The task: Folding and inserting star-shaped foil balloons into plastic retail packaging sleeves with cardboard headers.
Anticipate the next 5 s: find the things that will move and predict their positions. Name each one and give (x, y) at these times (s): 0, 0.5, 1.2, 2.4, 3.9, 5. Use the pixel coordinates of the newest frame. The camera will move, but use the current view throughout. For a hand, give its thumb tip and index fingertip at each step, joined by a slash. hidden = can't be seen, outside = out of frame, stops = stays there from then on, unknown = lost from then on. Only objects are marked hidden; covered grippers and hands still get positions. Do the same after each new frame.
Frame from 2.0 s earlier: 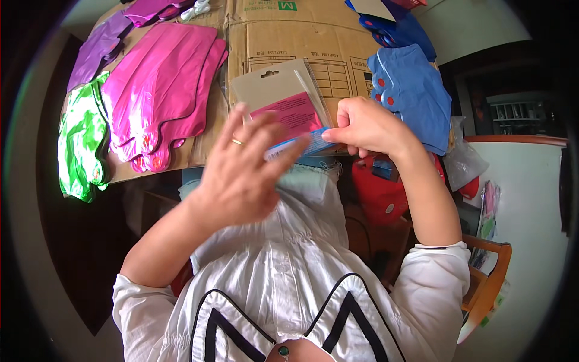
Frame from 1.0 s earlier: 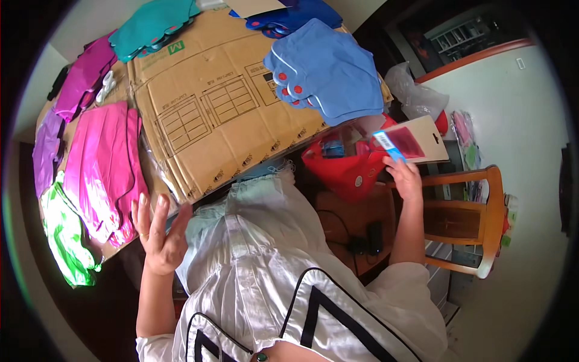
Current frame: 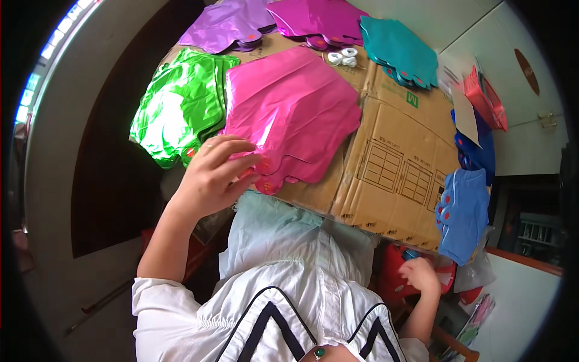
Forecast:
pink star foil balloon: (288, 107) (288, 107) (284, 98) (351, 49) (390, 148) (370, 135)
left hand: (254, 173)/(263, 159) (255, 178)/(269, 156) (260, 151)/(267, 144) (269, 158)/(280, 139) (189, 164)/(187, 147) (184, 145)/(187, 141)
right hand: (406, 272)/(408, 272) (293, 166)/(283, 142) (285, 155)/(280, 147) (408, 47)/(404, 51) (383, 204)/(385, 190) (201, 133)/(200, 133)

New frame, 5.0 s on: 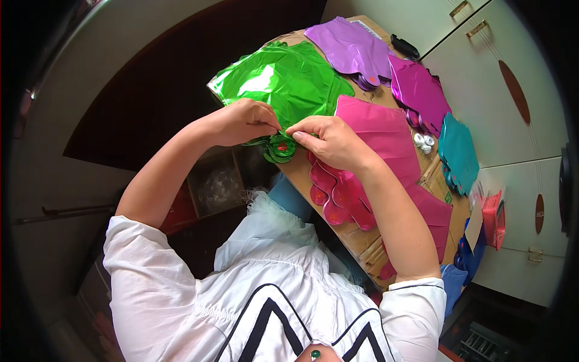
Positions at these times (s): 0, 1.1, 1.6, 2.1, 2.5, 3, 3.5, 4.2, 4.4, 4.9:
green star foil balloon: (279, 86) (280, 81) (279, 80) (371, 13) (376, 5) (359, 42) (360, 41) (370, 39) (414, 56) (466, 64)
lavender star foil balloon: (351, 50) (351, 50) (351, 50) (351, 50) (351, 50) (351, 50) (322, 32) (350, 49) (391, 16) hidden
left hand: (272, 133)/(274, 131) (281, 147)/(291, 101) (276, 133)/(290, 120) (278, 143)/(288, 128) (358, 87)/(372, 81) (359, 84)/(369, 80) (363, 75)/(363, 72) (361, 80)/(372, 73) (357, 75)/(364, 69) (401, 111)/(414, 108)
right hand: (297, 135)/(292, 133) (288, 119)/(293, 116) (290, 122)/(293, 117) (428, 11)/(430, 21) (393, 46)/(382, 37) (377, 71)/(373, 71) (377, 74)/(380, 82) (377, 61)/(374, 60) (418, 35)/(415, 38) (479, 94)/(477, 86)

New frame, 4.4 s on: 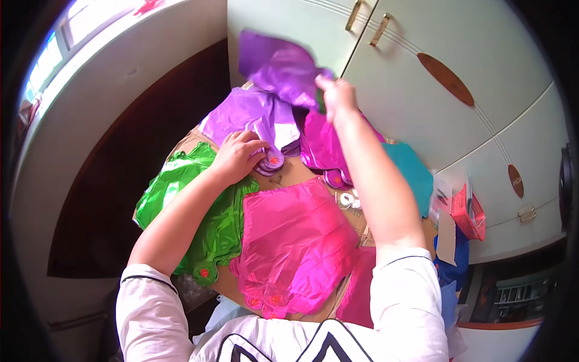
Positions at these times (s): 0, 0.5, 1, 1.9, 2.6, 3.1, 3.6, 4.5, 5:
green star foil balloon: (320, 100) (377, 88) (356, 126) (356, 129) (407, 149) (439, 164) (414, 175) hidden hidden
magenta star foil balloon: (326, 145) (326, 145) (326, 145) (324, 135) (441, 136) (471, 181) (446, 206) (431, 161) (492, 293)
teal star foil balloon: (412, 172) (412, 172) (412, 172) (412, 172) (412, 172) (412, 172) (412, 172) (406, 173) (498, 255)
left hand: (262, 155)/(268, 145) (317, 177)/(331, 167) (344, 172)/(347, 169) (350, 158)/(350, 153) (340, 170)/(347, 157) (389, 209)/(402, 206) (394, 204)/(394, 201) (383, 201)/(394, 199) (409, 211)/(416, 206)
right hand: (316, 75)/(314, 79) (400, 116)/(394, 109) (354, 154)/(350, 152) (353, 166)/(350, 161) (477, 132)/(475, 133) (431, 191)/(431, 187) (411, 199)/(410, 193) (426, 177)/(428, 179) (526, 258)/(525, 257)

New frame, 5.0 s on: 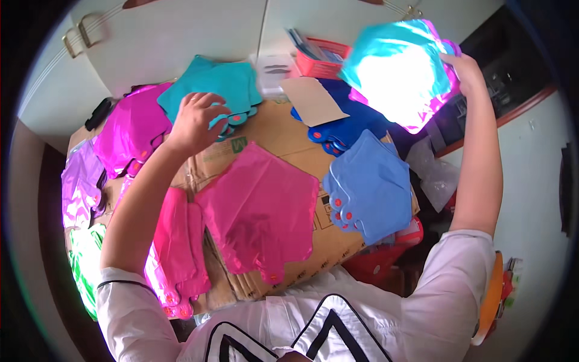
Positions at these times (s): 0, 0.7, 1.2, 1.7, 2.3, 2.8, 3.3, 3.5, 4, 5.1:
green star foil balloon: hidden hidden (332, 95) (331, 94) (335, 97) (337, 96) (341, 89) hidden hidden (387, 176)
magenta star foil balloon: (425, 113) (407, 139) (378, 120) (378, 120) (378, 123) (379, 123) hidden hidden hidden (416, 213)
teal star foil balloon: (398, 71) (410, 103) (374, 97) (325, 92) hidden hidden hidden hidden hidden hidden
dark blue star foil balloon: (348, 122) (348, 122) (348, 122) (348, 122) (373, 107) (371, 107) (331, 109) (355, 94) (451, 122) (377, 205)
light blue star foil balloon: (371, 186) (371, 186) (371, 186) (371, 186) (371, 186) (371, 186) (371, 186) (371, 186) (371, 186) (351, 209)
beige cardboard card: (314, 100) (275, 87) (269, 88) stops
left hand: (224, 118)/(227, 107) (287, 128)/(302, 114) (305, 144)/(312, 136) (304, 141)/(311, 135) (312, 131)/(314, 129) (321, 122)/(322, 115) (321, 137)/(327, 129) (315, 138)/(325, 126) (315, 134)/(325, 123) (350, 209)/(353, 206)
right hand: (440, 52)/(439, 53) (405, 96)/(406, 90) (337, 120)/(336, 112) (334, 122)/(334, 115) (331, 122)/(332, 122) (327, 129)/(329, 123) (338, 114)/(339, 115) (379, 96)/(379, 94) (465, 105)/(466, 105) (375, 206)/(377, 203)

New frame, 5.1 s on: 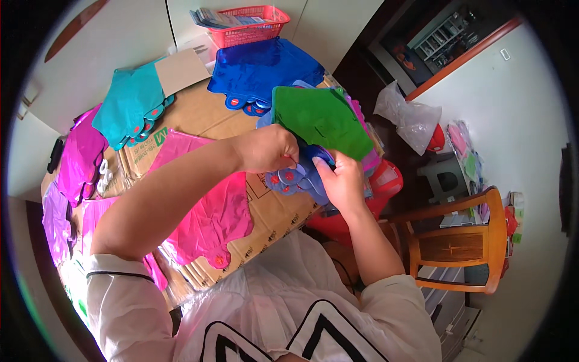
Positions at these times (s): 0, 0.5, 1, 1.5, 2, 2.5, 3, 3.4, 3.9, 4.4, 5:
green star foil balloon: (323, 120) (323, 119) (309, 103) (285, 78) (241, 37) (179, 202) (178, 212) (202, 249) (208, 238) (221, 244) (223, 237)
teal star foil balloon: hidden hidden (327, 88) (269, 120) (196, 171) (137, 225) (140, 239) (151, 262) (153, 251) (159, 249) (161, 249)
light blue star foil balloon: (299, 167) (301, 156) (336, 131) (443, 151) hidden hidden hidden hidden hidden hidden hidden
left hand: (289, 167)/(292, 164) (308, 154)/(316, 146) (298, 173)/(309, 154) (301, 173)/(310, 153) (257, 284)/(262, 275) (234, 304)/(238, 299) (228, 290)/(249, 270) (214, 294)/(244, 268) (245, 276)/(256, 270) (230, 298)/(250, 277) (251, 284)/(259, 283)
right hand: (318, 157)/(320, 154) (309, 165)/(317, 153) (354, 143)/(353, 138) (469, 144)/(469, 142) (262, 114)/(258, 95) (225, 240)/(211, 235) (218, 250)/(216, 238) (259, 285)/(232, 271) (282, 258)/(280, 255) (269, 258)/(263, 255) (267, 262)/(257, 251)

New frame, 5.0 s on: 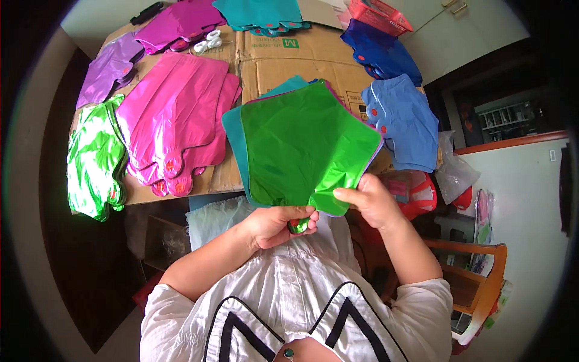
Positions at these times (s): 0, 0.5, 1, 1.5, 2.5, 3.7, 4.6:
left hand: (308, 207)/(315, 210) (326, 222)/(330, 223) (329, 216)/(337, 216) (331, 209)/(333, 216) (316, 206)/(323, 207) (321, 199)/(327, 206) (320, 197)/(323, 201)
right hand: (338, 189)/(329, 177) (286, 71)/(310, 85) (292, 80)/(305, 80) (304, 79)/(313, 79) (320, 82)/(310, 75) (307, 76)/(314, 79) (317, 79)/(310, 76)

